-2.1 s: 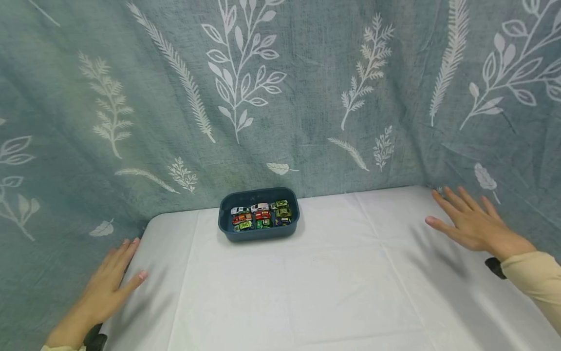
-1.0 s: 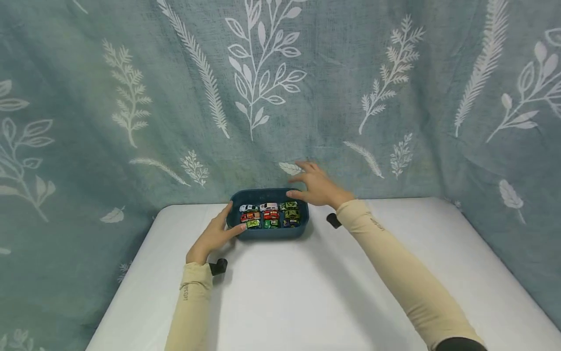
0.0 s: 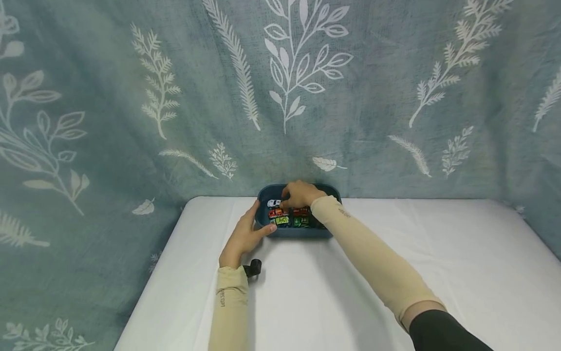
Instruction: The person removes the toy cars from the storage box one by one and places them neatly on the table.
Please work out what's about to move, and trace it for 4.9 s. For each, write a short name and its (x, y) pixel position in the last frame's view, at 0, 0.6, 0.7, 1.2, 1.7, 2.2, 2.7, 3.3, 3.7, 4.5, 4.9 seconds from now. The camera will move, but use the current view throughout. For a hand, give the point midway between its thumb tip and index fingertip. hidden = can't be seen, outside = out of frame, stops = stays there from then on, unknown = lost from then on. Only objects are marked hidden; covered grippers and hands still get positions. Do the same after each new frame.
white and green toy car: (277, 203) (276, 203) (276, 203) (281, 195) (312, 178) (341, 178) (355, 189) (362, 199) (362, 204) stops
right hand: (287, 202) (285, 204) (286, 205) (291, 198) (322, 181) (349, 181) (364, 191) (369, 200) (369, 203) stops

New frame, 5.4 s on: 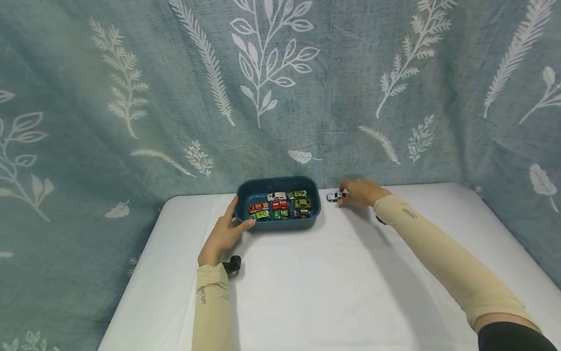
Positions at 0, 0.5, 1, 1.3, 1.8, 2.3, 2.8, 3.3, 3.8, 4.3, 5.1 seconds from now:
red and orange toy car: (259, 207) (259, 207) (259, 207) (259, 207) (259, 207) (259, 207) (259, 207) (257, 208) (257, 207) (257, 203) (276, 185)
right hand: (343, 196) (318, 180) (290, 192) (279, 198) (273, 201) (271, 203) (269, 206) (268, 205) (269, 207) (269, 202) (288, 185)

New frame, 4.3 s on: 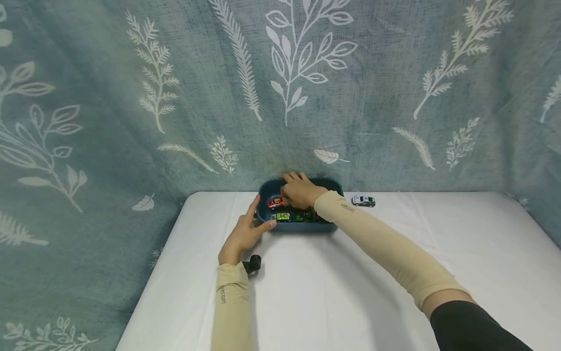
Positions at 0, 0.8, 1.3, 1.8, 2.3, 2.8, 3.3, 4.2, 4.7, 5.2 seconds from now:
red and orange toy car: (279, 203) (301, 186) (317, 184) (343, 185) (363, 195) (367, 208) (365, 214) stops
right hand: (291, 203) (313, 186) (331, 187) (354, 186) (374, 196) (379, 209) (376, 213) (375, 213) (376, 213) (370, 207)

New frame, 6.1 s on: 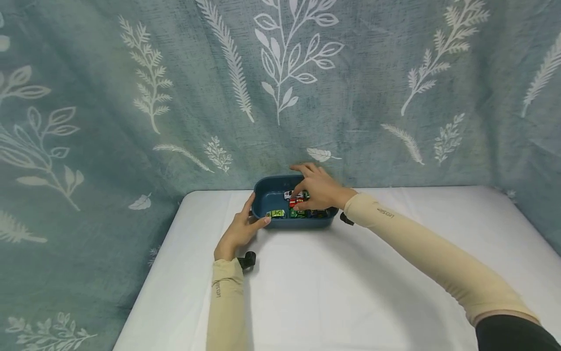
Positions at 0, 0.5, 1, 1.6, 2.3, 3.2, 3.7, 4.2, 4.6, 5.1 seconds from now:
lime green and blue toy car: (275, 214) (275, 214) (275, 214) (276, 214) (275, 213) (302, 190) (338, 185) (361, 196) (370, 214) (365, 223)
right hand: (300, 202) (291, 208) (285, 211) (286, 213) (287, 214) (312, 192) (346, 189) (370, 199) (377, 215) (372, 223)

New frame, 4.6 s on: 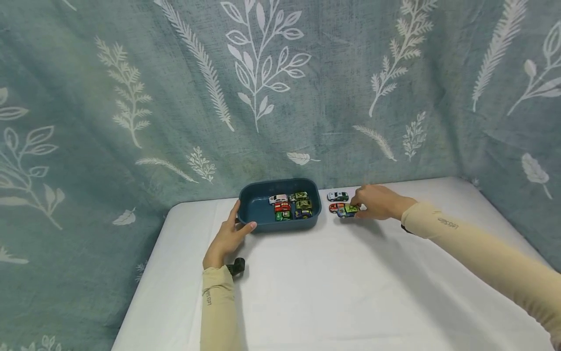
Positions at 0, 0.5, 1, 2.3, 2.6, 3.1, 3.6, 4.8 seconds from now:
lime green and blue toy car: (349, 211) (345, 219) (345, 220) (340, 220) stops
right hand: (356, 212) (352, 219) (352, 219) (296, 191) (289, 194) stops

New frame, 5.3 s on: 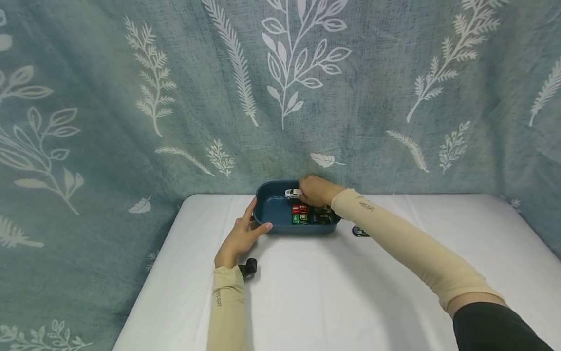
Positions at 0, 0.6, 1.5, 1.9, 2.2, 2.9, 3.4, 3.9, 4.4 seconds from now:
white toy car with red markings: (295, 193) (300, 193) (333, 185) (358, 180) (377, 186) (386, 203) (387, 202) (387, 203) (380, 200)
right hand: (308, 195) (313, 195) (345, 187) (369, 182) (386, 187) (396, 201) (398, 200) (396, 201) (375, 189)

